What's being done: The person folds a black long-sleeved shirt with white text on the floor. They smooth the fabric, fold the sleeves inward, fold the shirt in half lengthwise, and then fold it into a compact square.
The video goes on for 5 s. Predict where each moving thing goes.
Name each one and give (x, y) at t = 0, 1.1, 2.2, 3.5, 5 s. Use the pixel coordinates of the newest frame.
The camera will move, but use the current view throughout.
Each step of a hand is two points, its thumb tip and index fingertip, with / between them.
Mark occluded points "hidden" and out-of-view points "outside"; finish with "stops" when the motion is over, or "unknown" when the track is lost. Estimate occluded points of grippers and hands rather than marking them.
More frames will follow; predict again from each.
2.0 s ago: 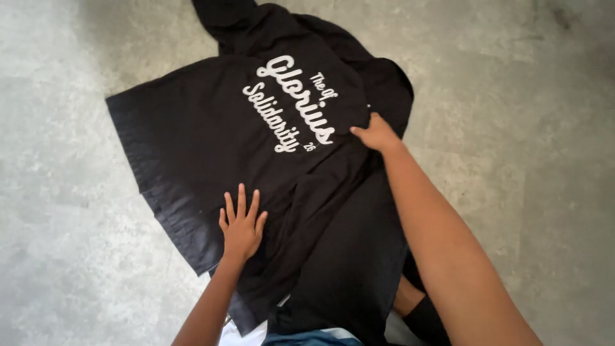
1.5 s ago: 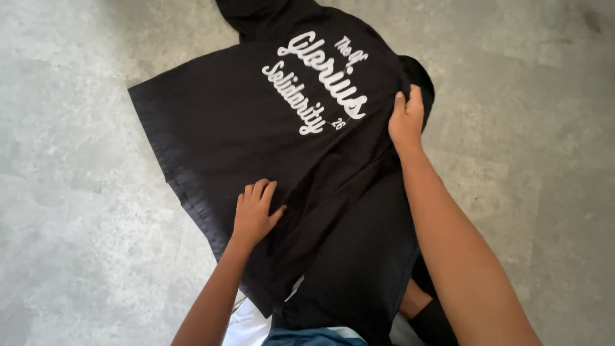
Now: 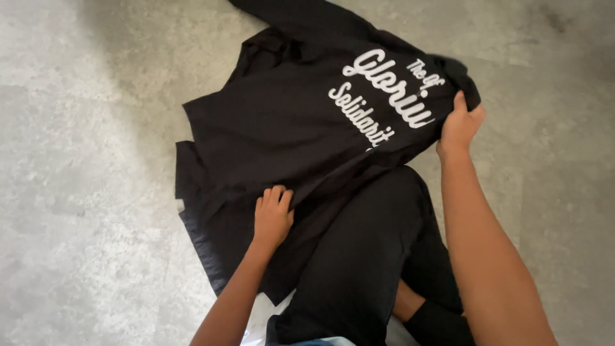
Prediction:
black long-sleeved shirt with white text: (322, 135) (305, 141) (293, 131) (282, 123) (264, 93)
left hand: (292, 209)/(290, 196) (264, 188)/(271, 183) (257, 157)/(247, 152) (221, 155)/(207, 141) (275, 215)/(273, 203)
right hand: (462, 86)/(460, 86) (428, 132)/(429, 125) (362, 121)/(373, 100) (318, 140)/(332, 117) (386, 123)/(397, 124)

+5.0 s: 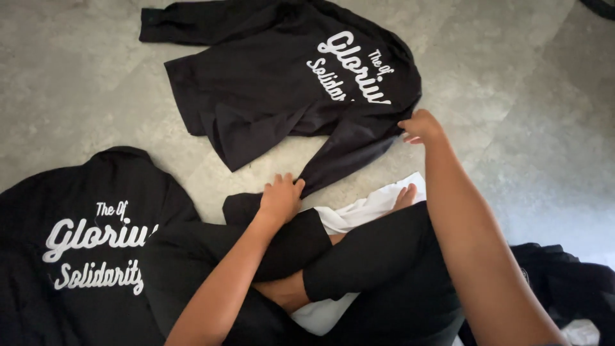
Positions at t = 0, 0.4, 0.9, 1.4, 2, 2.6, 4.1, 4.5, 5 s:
black long-sleeved shirt with white text: (293, 85) (294, 93) (291, 92) (291, 69) (288, 63) (288, 59) (291, 92) stops
left hand: (298, 201)/(296, 190) (295, 180)/(290, 183) (225, 88)/(211, 87) (218, 73)/(199, 48) (247, 76)/(220, 59) (265, 152)/(259, 145) (208, 172)/(193, 177) stops
right hand: (399, 124)/(407, 126) (400, 147)/(420, 143) (363, 79)/(358, 72) (344, 52)/(345, 38) (338, 61)/(337, 47) (372, 129)/(390, 133) (398, 133)/(407, 137) (400, 134)/(409, 135) (399, 138)/(409, 140)

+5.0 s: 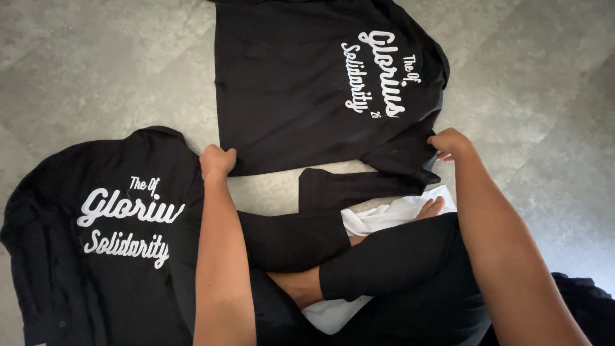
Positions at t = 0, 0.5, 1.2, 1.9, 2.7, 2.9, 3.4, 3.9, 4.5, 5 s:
left hand: (233, 154)/(225, 157) (235, 143)/(226, 138) (213, 137)/(215, 140) (220, 124)/(212, 131) (320, 176)/(324, 173) (306, 155)/(314, 154) (254, 135)/(257, 136) (279, 167)/(277, 168) (267, 139)/(267, 143) (233, 142)/(217, 133)
right hand: (428, 140)/(438, 144) (438, 117)/(438, 119) (440, 112)/(441, 114) (439, 114)/(440, 122) (439, 144)/(440, 127) (425, 157)/(420, 145) (395, 152)/(396, 133) (403, 142)/(409, 136) (417, 106)/(412, 108) (414, 120)/(425, 111)

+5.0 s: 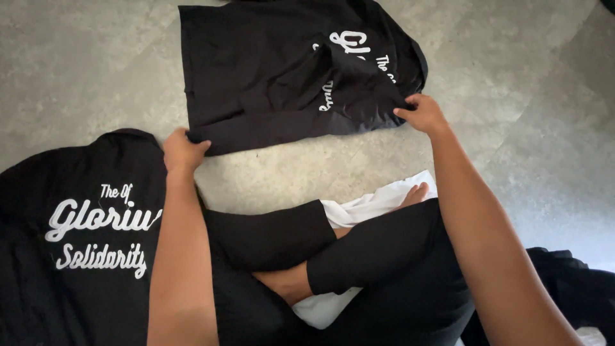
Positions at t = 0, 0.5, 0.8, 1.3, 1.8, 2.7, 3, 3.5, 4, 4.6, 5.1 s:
black long-sleeved shirt with white text: (300, 73) (299, 71) (300, 73) (312, 101) (310, 98) stops
left hand: (209, 145)/(190, 136) (190, 125)/(187, 132) (199, 135)/(196, 131) (211, 152)/(203, 150) (204, 137)/(201, 142) (212, 152)/(190, 140) (280, 131)/(271, 114) (305, 84)/(300, 77) (303, 49)/(309, 43) (269, 123)/(257, 113) (195, 119)/(190, 117)
right hand: (395, 112)/(405, 102) (397, 108)/(416, 93) (396, 120)/(403, 111) (411, 142)/(418, 132) (408, 108)/(415, 101) (406, 143)/(414, 125) (401, 135)/(412, 123) (403, 130)/(413, 123) (407, 127)/(419, 115) (409, 131)/(419, 122) (423, 110)/(430, 105)

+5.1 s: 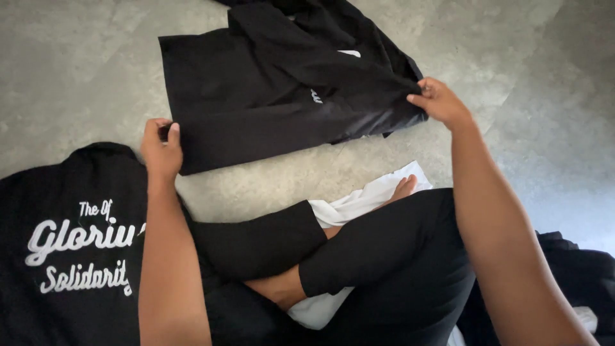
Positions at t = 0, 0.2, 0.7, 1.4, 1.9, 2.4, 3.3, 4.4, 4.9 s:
left hand: (173, 124)/(168, 122) (193, 141)/(175, 136) (174, 132)/(169, 134) (189, 137)/(187, 140) (197, 158)/(190, 157) (197, 159)/(192, 161) (203, 157)/(194, 165) (182, 50)/(182, 51) (173, 46)/(164, 49)
right hand: (409, 98)/(416, 93) (402, 124)/(415, 109) (408, 107)/(417, 103) (411, 112)/(416, 111) (397, 114)/(406, 112) (402, 111)/(408, 109) (400, 112)/(406, 109) (384, 92)/(389, 102) (381, 89)/(404, 85)

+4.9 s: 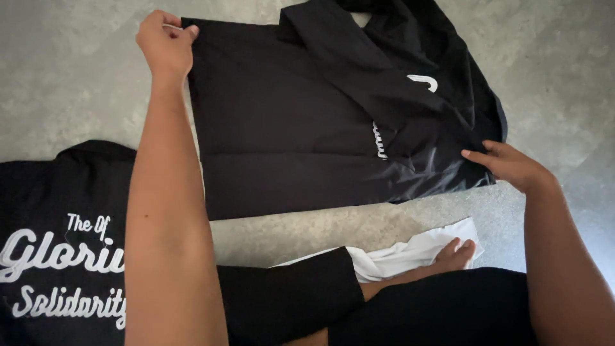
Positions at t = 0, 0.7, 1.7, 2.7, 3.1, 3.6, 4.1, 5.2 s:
black long-sleeved shirt with white text: (341, 113) (353, 117) (348, 130) (347, 121) (363, 122) (363, 144) (343, 129) (351, 125)
left hand: (193, 26)/(180, 29) (217, 133)/(194, 139) (252, 212)/(234, 205) outside/(296, 12) (263, 49)/(243, 53) (186, 251)/(210, 228) (232, 199)/(226, 196) (224, 197)/(223, 195)
right hand: (464, 152)/(485, 143) (473, 160)/(493, 149) (469, 160)/(479, 152) (466, 157)/(479, 145) (469, 161)/(471, 160) (484, 189)/(482, 201) (449, 178)/(451, 168) (465, 156)/(464, 154)

